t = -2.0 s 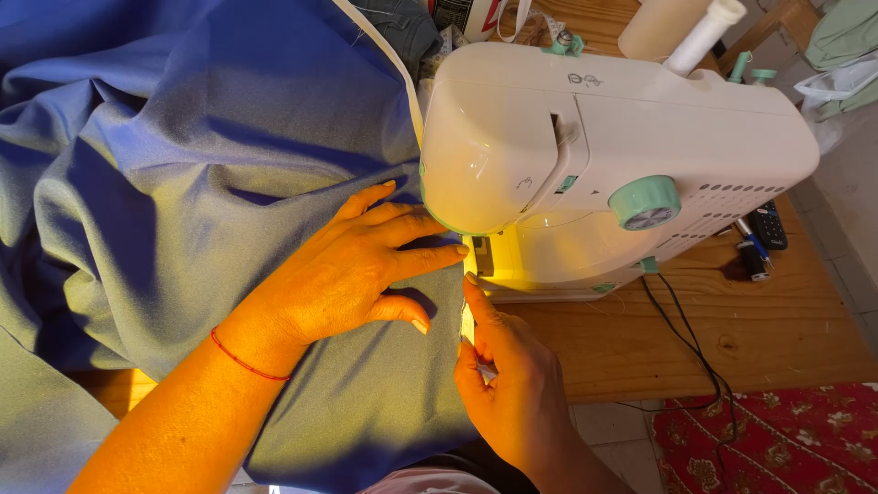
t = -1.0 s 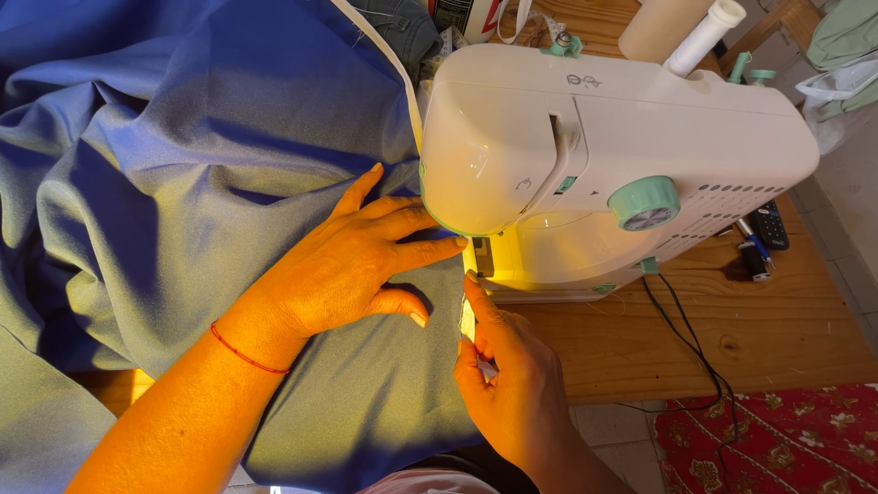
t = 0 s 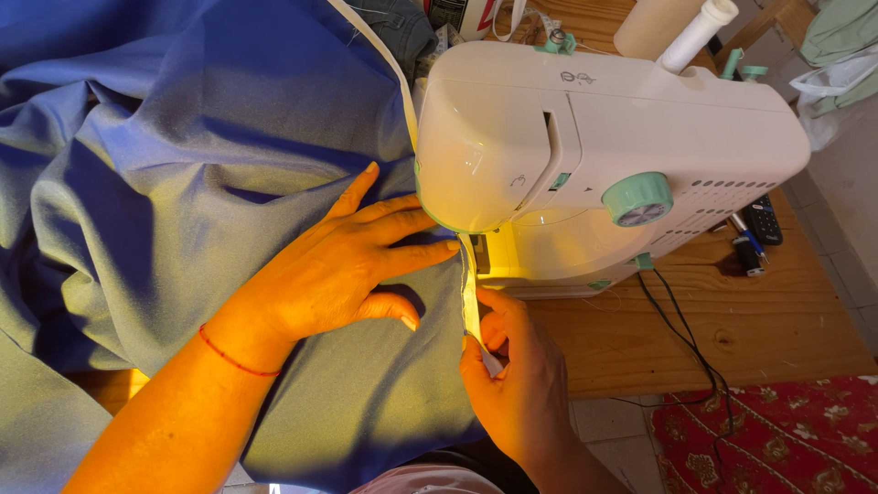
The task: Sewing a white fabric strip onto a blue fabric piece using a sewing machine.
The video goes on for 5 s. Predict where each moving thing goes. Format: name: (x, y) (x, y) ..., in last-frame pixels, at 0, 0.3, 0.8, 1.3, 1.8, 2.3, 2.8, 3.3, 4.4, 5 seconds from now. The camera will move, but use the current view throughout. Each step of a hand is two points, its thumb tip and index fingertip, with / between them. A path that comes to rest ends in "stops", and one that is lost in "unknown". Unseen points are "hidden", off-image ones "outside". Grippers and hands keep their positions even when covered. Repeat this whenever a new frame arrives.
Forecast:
left hand: (419, 331)/(455, 247) (424, 353)/(456, 269) (427, 354)/(461, 270) (427, 350)/(461, 270) (434, 342)/(475, 245) (435, 335)/(465, 250) (420, 332)/(462, 249) (423, 334)/(458, 246) (431, 330)/(458, 241) (424, 337)/(459, 247)
right hand: (474, 344)/(480, 295) (467, 331)/(484, 290) (473, 331)/(479, 271) (480, 332)/(471, 274) (479, 332)/(473, 281) (476, 333)/(471, 280) (471, 339)/(470, 284) (476, 338)/(477, 278) (495, 339)/(466, 252) (483, 340)/(474, 270)

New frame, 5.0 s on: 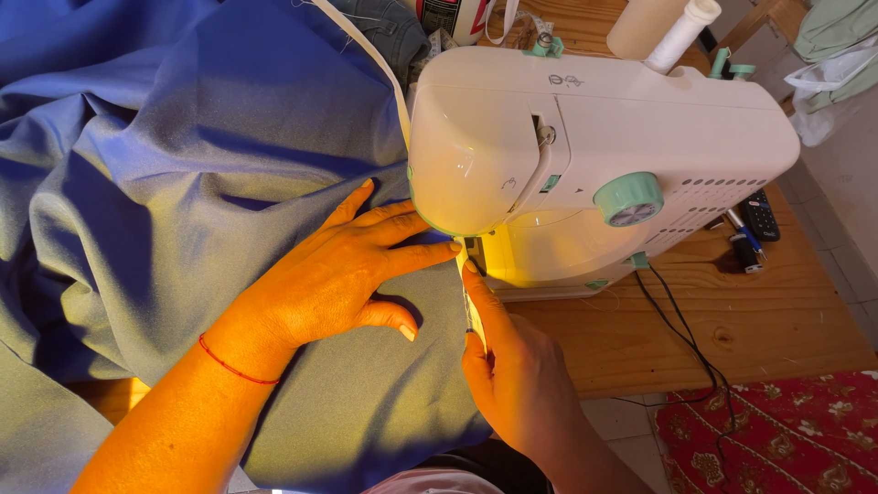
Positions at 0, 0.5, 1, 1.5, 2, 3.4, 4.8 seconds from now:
large blue fabric piece: (224, 204) (223, 204) (224, 199) (230, 195) (233, 194) stops
left hand: (420, 341)/(453, 250) (419, 335)/(455, 246) (415, 181)/(415, 194) (400, 185)/(403, 199) (408, 189)/(406, 198) (426, 177)/(415, 179) (448, 294)/(455, 251)
right hand: (480, 343)/(468, 273) (481, 340)/(469, 270) (489, 337)/(466, 269) (497, 339)/(469, 276) (489, 337)/(466, 272) (479, 320)/(466, 255) (477, 310)/(485, 263)

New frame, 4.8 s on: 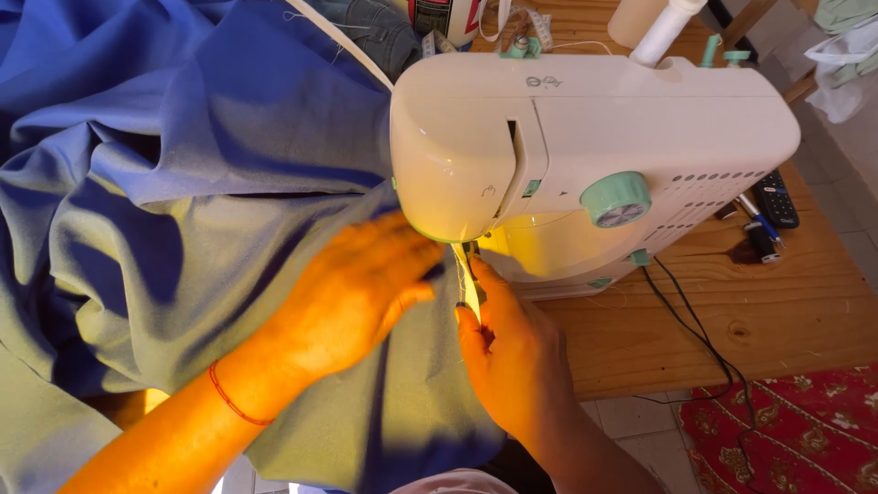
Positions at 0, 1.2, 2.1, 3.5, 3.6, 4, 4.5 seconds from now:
long white fabric strip: (465, 272) (456, 256) (456, 253) (456, 247) (456, 246) (454, 246) (460, 269)
left hand: (432, 298)/(441, 254) (394, 208)/(402, 210) (406, 189)/(404, 199) (408, 185)/(398, 192) (411, 181)/(400, 190) (410, 182)/(404, 189) (398, 200)/(420, 171)
right hand: (469, 311)/(475, 265) (492, 337)/(461, 271) (464, 320)/(458, 267) (468, 311)/(459, 255) (471, 310)/(458, 254) (466, 315)/(454, 252) (460, 327)/(477, 294)

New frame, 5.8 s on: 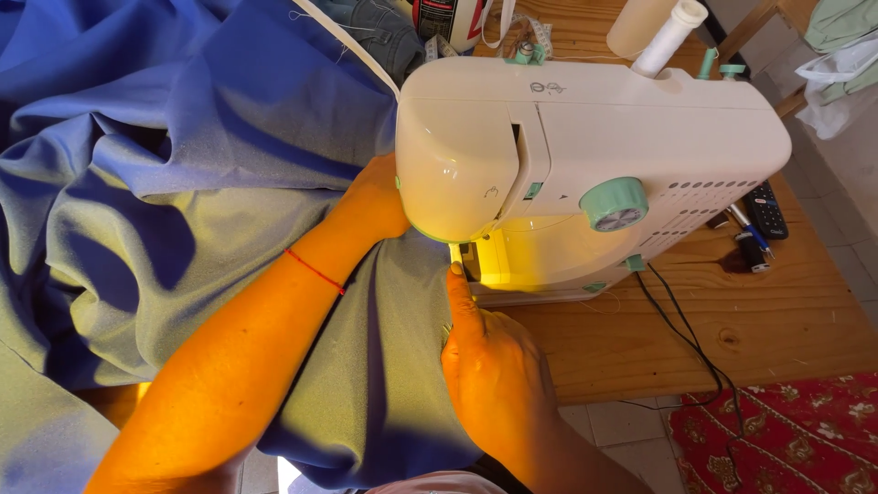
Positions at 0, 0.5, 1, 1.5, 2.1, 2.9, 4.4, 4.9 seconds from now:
left hand: (408, 181)/(414, 183) (413, 190)/(407, 193) (421, 186)/(404, 190) (423, 181)/(400, 186) (424, 177)/(406, 188) (430, 174)/(409, 187) (435, 338)/(446, 268) (430, 337)/(444, 280)
right hand: (469, 333)/(453, 273) (470, 333)/(454, 273) (467, 330)/(453, 266) (470, 322)/(449, 262) (468, 318)/(448, 260) (461, 313)/(447, 257) (459, 319)/(455, 266) (466, 323)/(455, 268)

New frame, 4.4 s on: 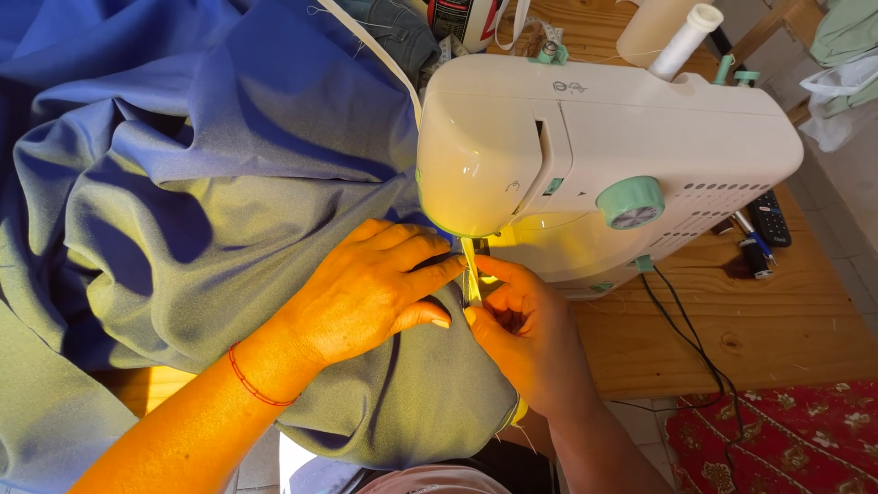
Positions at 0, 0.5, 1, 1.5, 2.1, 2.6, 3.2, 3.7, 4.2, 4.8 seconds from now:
large blue fabric piece: (237, 192) (244, 189) (242, 188) (251, 185) (252, 185) (251, 184) (242, 188) (251, 230) (261, 261) (288, 254)
long white fabric strip: (471, 263) (469, 249) (470, 251) (470, 249) (470, 246) (469, 244) (472, 269) (473, 293) (479, 277) (494, 303)
left hand: (452, 329)/(463, 262) (449, 328)/(461, 274) (434, 185)/(432, 188) (422, 186)/(417, 192) (424, 182)/(420, 187) (423, 178)/(414, 187) (406, 180)/(418, 162) (193, 227)/(157, 218) unknown
right hand: (473, 313)/(470, 261) (479, 318)/(471, 263) (483, 323)/(468, 269) (480, 317)/(468, 266) (483, 306)/(468, 257) (480, 299)/(467, 250) (473, 309)/(489, 296) outside/(419, 457) outside/(450, 457) (542, 374)/(536, 369)

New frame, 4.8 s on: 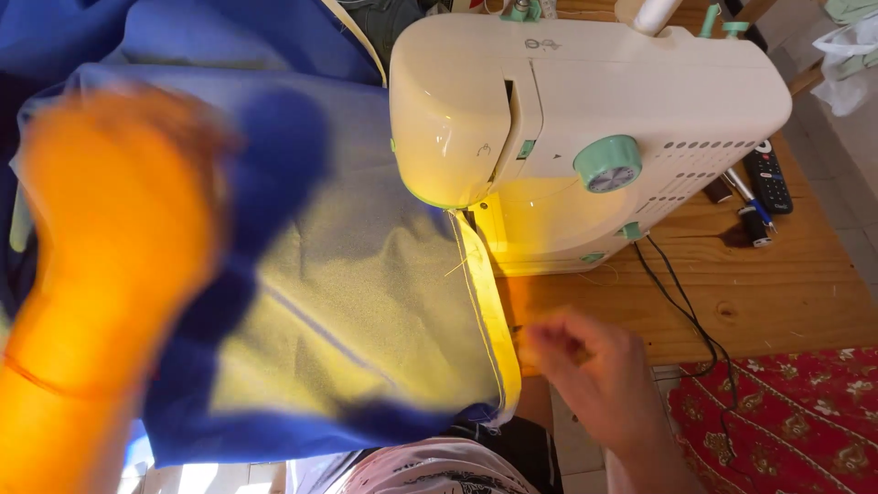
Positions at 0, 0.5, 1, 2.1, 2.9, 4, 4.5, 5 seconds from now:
large blue fabric piece: (268, 226) (237, 208) (236, 206) (234, 206) stops
long white fabric strip: (479, 272) (470, 259) (465, 248) (456, 221) (454, 226) (463, 246) (458, 258) (458, 251)
left hand: (230, 149)/(204, 151) (445, 292)/(448, 232) (438, 292)/(451, 234) (429, 283)/(446, 226) (414, 306)/(450, 223) (413, 312)/(451, 225) (414, 319)/(448, 231) (410, 319)/(446, 218)
right hand: (526, 341)/(521, 336) (463, 286)/(468, 243) (460, 291)/(469, 223) (464, 291)/(459, 235) (459, 297)/(459, 243) (483, 288)/(453, 228) (456, 301)/(455, 232) (454, 309)/(475, 251)

